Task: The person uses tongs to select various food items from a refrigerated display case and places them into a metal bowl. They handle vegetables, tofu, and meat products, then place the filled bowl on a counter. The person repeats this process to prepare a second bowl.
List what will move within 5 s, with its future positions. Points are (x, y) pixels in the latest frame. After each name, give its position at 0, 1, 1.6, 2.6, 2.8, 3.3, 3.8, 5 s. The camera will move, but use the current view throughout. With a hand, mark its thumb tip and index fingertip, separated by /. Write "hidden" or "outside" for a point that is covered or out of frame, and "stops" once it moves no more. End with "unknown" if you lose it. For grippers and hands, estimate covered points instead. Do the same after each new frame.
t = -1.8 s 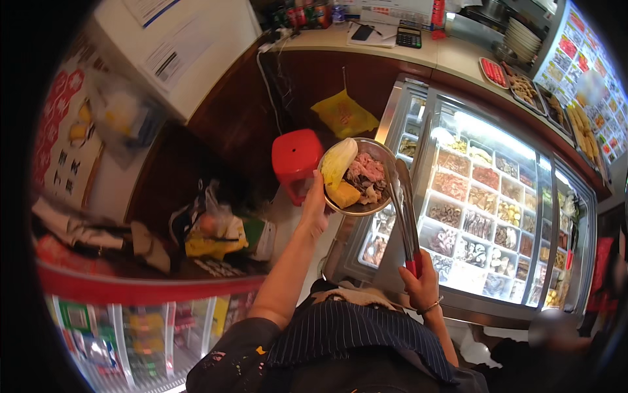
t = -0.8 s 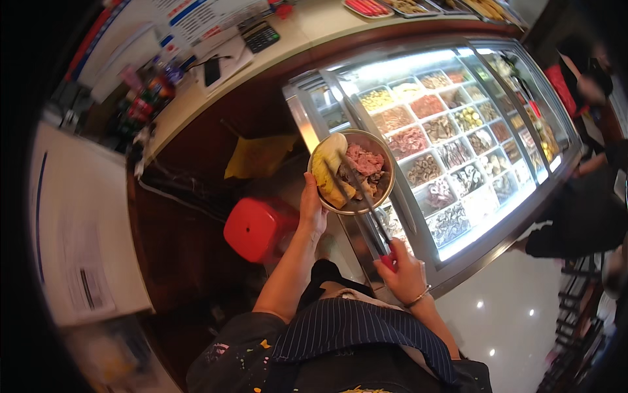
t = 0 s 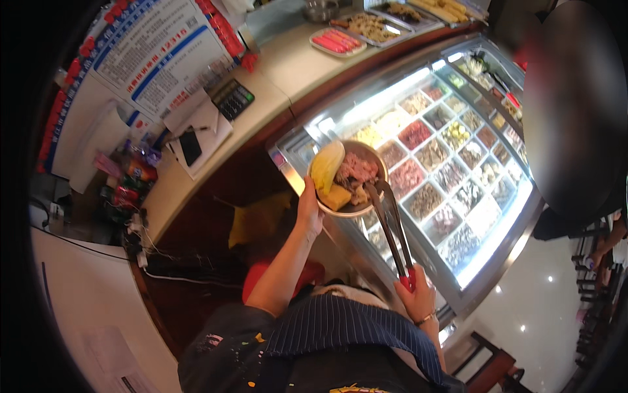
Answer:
metal bowl of meat, cabbage and tofu: (348, 178) (284, 57) (278, 35) (279, 39) (282, 49) (284, 41) (273, 24) (261, 28)
red-handled metal tongs: (392, 234) (523, 257) (402, 185) (555, 271) (545, 320) (454, 207) (422, 192) (406, 199)
left hand: (307, 177)/(326, 176) (257, 62)/(271, 65) (261, 44)/(271, 47) (253, 44)/(272, 42) (252, 57)/(267, 57) (260, 49)/(273, 52) (256, 31)/(261, 33) (258, 32)/(259, 33)
right hand: (396, 284)/(412, 267) (488, 242)/(494, 254) (375, 195)/(387, 200) (549, 262)/(545, 266) (547, 304)/(544, 303) (433, 213)/(436, 216) (388, 200)/(395, 207) (372, 207)/(391, 215)

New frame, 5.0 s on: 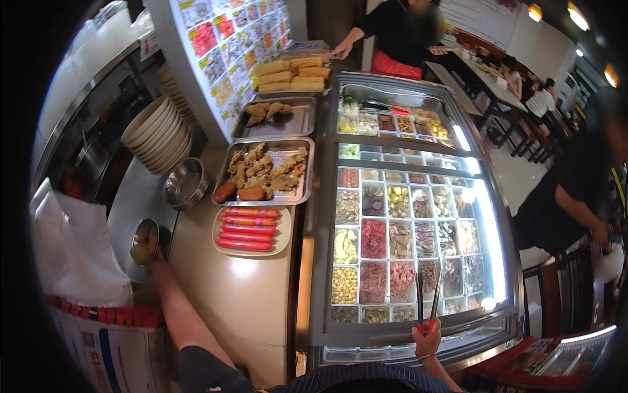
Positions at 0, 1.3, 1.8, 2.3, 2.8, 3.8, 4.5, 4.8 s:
metal bowl of meat, cabbage and tofu: (145, 242) (145, 241) (133, 243) (128, 242) (124, 255) stops
left hand: (144, 245)/(144, 242) (165, 214)/(173, 222) (139, 237)/(139, 240) (131, 245)/(129, 250) (128, 255)/(126, 260) (130, 249)/(123, 259) (181, 191)/(180, 202) (159, 191)/(152, 197)
right hand: (413, 330)/(430, 320) (410, 329)/(421, 326) (386, 311)/(397, 306) (381, 299)/(391, 294) (385, 294)/(394, 290) (393, 294)/(401, 291) (418, 330)/(428, 327) (410, 334)/(430, 320)

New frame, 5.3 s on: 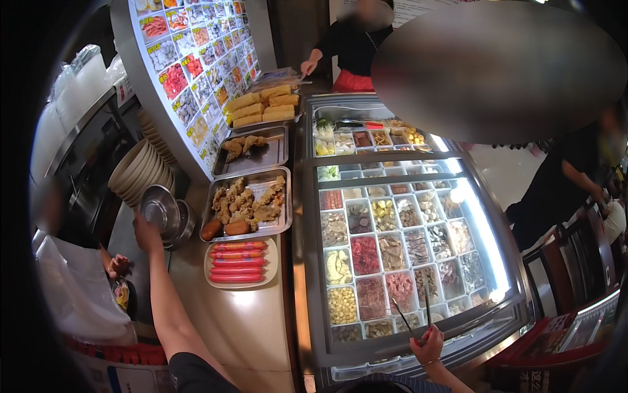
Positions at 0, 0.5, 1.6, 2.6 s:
red-handled metal tongs: (416, 314) (404, 312) (432, 310) (430, 307)
empty metal bowl: (160, 211) (189, 265) (266, 310) (282, 314)
left hand: (145, 222)/(137, 207) (189, 291)/(175, 280) (250, 332)/(238, 323) (259, 327)/(254, 322)
right hand: (413, 341)/(430, 325) (409, 342)/(424, 323) (439, 328)/(441, 322) (426, 324)/(432, 317)

